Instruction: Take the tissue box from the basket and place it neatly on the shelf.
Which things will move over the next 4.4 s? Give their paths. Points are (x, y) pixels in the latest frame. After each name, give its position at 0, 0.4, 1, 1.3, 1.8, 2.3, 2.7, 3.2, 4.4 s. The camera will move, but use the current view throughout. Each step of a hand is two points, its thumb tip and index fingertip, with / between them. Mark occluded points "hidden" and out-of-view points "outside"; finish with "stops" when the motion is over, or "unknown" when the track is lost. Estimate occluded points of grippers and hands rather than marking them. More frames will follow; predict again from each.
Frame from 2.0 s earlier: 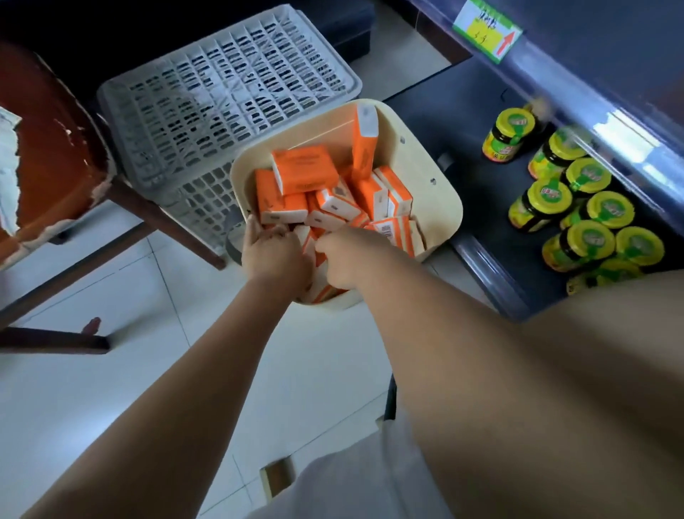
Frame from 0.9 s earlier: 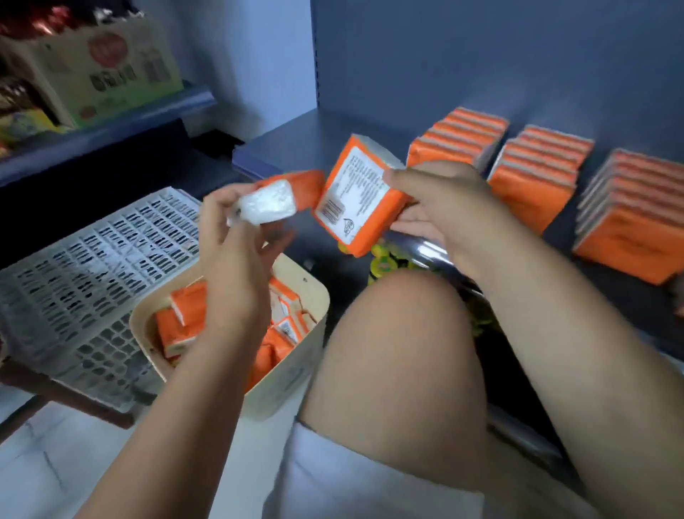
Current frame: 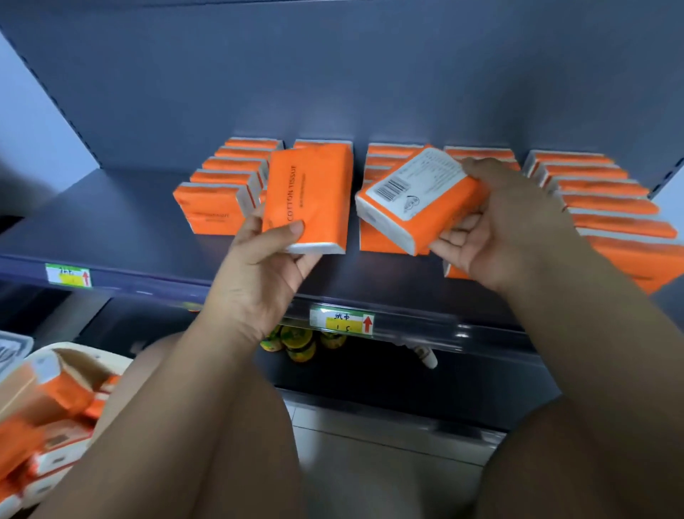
orange tissue pack: (308, 199) (304, 204) (294, 202) (297, 206) (311, 211) (278, 199) (279, 214) (293, 230) (284, 248)
orange tissue pack: (421, 200) (406, 199) (373, 211) (376, 220) (370, 246) (365, 257) (380, 255) (379, 256) (404, 239)
left hand: (305, 231)/(299, 200) (294, 231)/(295, 199) (279, 227)/(293, 209) (280, 230)/(292, 206) (291, 240)/(300, 211) (263, 235)/(266, 192) (261, 247)/(258, 200) (277, 256)/(272, 209) (259, 261)/(255, 218)
right hand: (451, 161)/(435, 178) (415, 183)/(430, 165) (386, 222)/(389, 216) (386, 201)/(388, 215) (351, 245)/(355, 188) (373, 243)/(376, 226) (390, 247)/(382, 220) (387, 258)/(390, 219) (320, 257)/(323, 244)

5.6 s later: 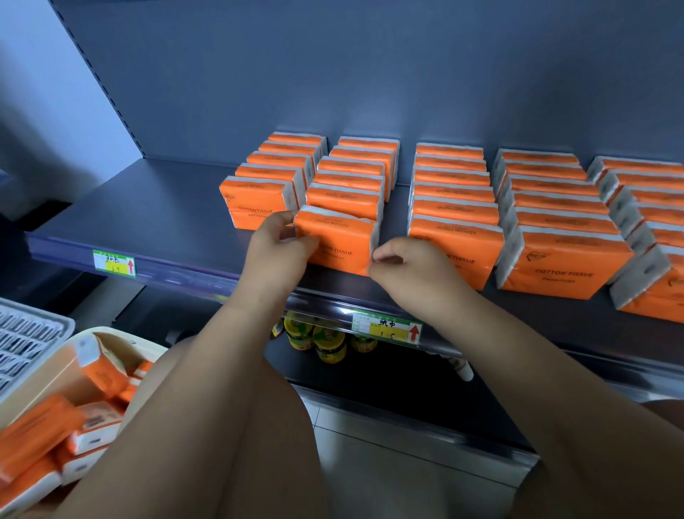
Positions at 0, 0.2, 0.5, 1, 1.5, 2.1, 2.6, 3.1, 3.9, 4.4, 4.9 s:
orange tissue pack: (36, 434) (36, 434) (36, 434) (36, 434) (36, 434) (36, 434) (36, 434) (36, 434) (37, 418) outside (101, 193)
orange tissue pack: (100, 364) (100, 364) (100, 364) (100, 364) (100, 364) (100, 364) (100, 364) (100, 364) (96, 359) (17, 242) (324, 127)
left hand: (310, 238)/(309, 215) (312, 235)/(307, 217) (312, 235)/(308, 218) (313, 236)/(308, 220) (312, 239)/(301, 225) (236, 269)/(221, 228) outside (46, 498)/(39, 492) (23, 434)/outside outside (123, 224)/(130, 195)
right hand: (373, 263)/(370, 265) (376, 262)/(372, 263) (374, 259)/(377, 261) (377, 255)/(366, 253) (371, 258)/(365, 252) (294, 257)/(307, 260) (26, 488)/(41, 448) (81, 447)/(103, 437) (83, 353)/(85, 344) (24, 255)/(21, 242) (339, 154)/(341, 104)

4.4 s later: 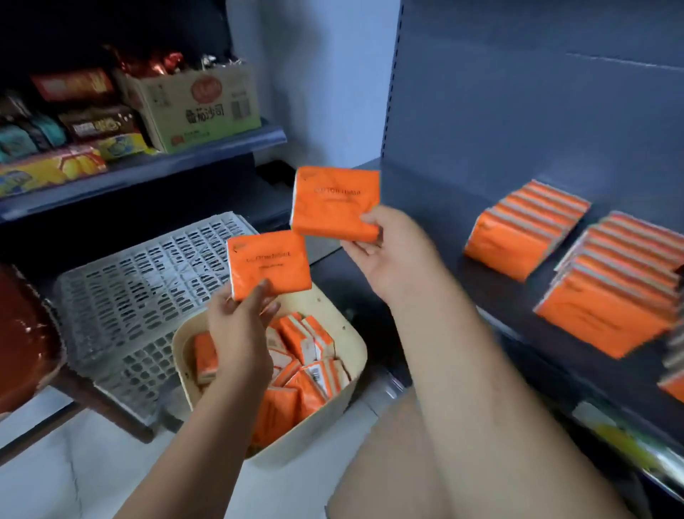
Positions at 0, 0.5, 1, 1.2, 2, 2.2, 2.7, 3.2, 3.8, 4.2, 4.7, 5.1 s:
orange tissue pack: (269, 263) (486, 214) (495, 249) (501, 260) (502, 255) (508, 238) stops
orange tissue pack: (336, 203) outside (680, 216) (674, 209) (617, 226) (608, 214) (500, 254) (480, 264) (488, 267) (487, 267) (477, 261) (477, 261)
left hand: (267, 287)/(251, 287) (468, 234)/(451, 206) (460, 268)/(478, 239) (462, 274)/(476, 249) (460, 256)/(460, 234) (445, 221)/(451, 209) (485, 218)/(467, 234) (465, 229)/(452, 242) (481, 239)/(459, 246) (472, 235)/(452, 245) (362, 274)/(333, 256) (248, 372)/(223, 350)
right hand: (360, 221)/(359, 210) outside outside outside (634, 263)/outside (616, 256)/outside (529, 279)/(548, 242) (522, 284)/(516, 286) (525, 291)/(523, 284) (528, 286)/(527, 271) (495, 274)/(507, 311) (252, 354)/(259, 304)

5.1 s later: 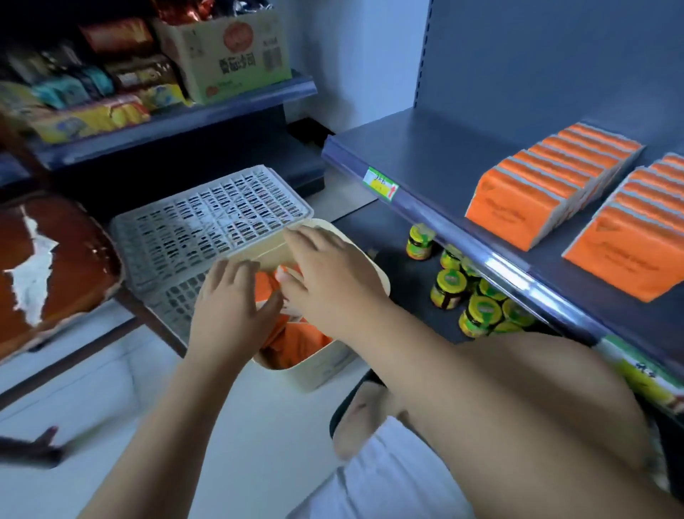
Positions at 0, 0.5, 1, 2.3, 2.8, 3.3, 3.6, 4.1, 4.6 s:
orange tissue pack: (265, 286) (265, 286) (256, 278) (315, 184) (576, 169) outside outside (655, 274) (652, 281)
orange tissue pack: hidden (290, 278) (294, 285) (374, 187) outside outside outside outside outside
left hand: (278, 290)/(256, 274) (277, 308)/(261, 307) (260, 296)/(251, 288) (295, 202)/(301, 192) (549, 171)/(552, 133) (659, 259)/outside (651, 275)/outside (600, 259)/(654, 242) (612, 271)/(654, 252)
right hand: (282, 270)/(288, 229) (321, 294)/(330, 290) (292, 322)/(290, 316) (361, 195)/(379, 190) (641, 201)/(664, 166) outside outside outside outside

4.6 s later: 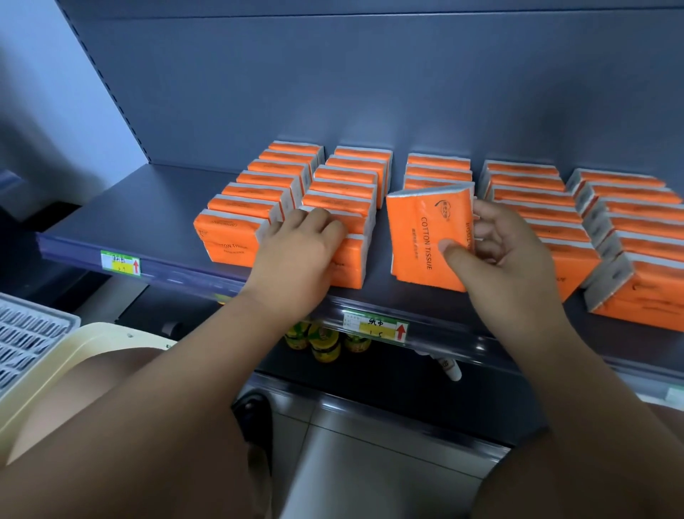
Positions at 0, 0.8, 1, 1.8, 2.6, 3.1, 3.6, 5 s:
orange tissue pack: (337, 260) (317, 256) stops
orange tissue pack: (432, 237) (441, 294) (441, 295) (428, 278) (431, 268) (431, 270) (431, 271) (427, 278)
left hand: (315, 263)/(332, 236) (418, 306)/(408, 273) (415, 299)/(409, 279) (398, 281)/(400, 259) (410, 284)/(406, 256) (410, 286)/(409, 255) (409, 300)/(410, 274) outside
right hand: (444, 241)/(457, 200) (440, 289)/(435, 258) (442, 290)/(440, 255) (469, 275)/(482, 258) (443, 277)/(449, 248) (456, 279)/(453, 260) (453, 288)/(449, 279) outside/(15, 312)

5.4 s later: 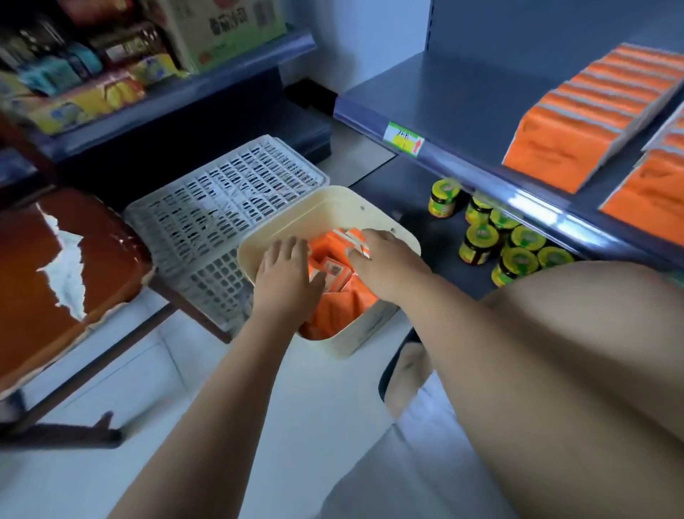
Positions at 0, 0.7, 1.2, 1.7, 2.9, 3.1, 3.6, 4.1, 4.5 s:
orange tissue pack: hidden (306, 260) (305, 246) (347, 137) outside outside outside outside outside
orange tissue pack: hidden (325, 305) (335, 274) (436, 141) outside outside hidden outside outside
left hand: (323, 271)/(299, 240) (316, 258)/(296, 269) (297, 252)/(287, 243) (324, 153)/(330, 133) outside outside outside outside outside
right hand: (347, 249)/(360, 234) (326, 281)/(337, 283) (345, 266)/(357, 252) (461, 153)/(455, 175) outside unknown

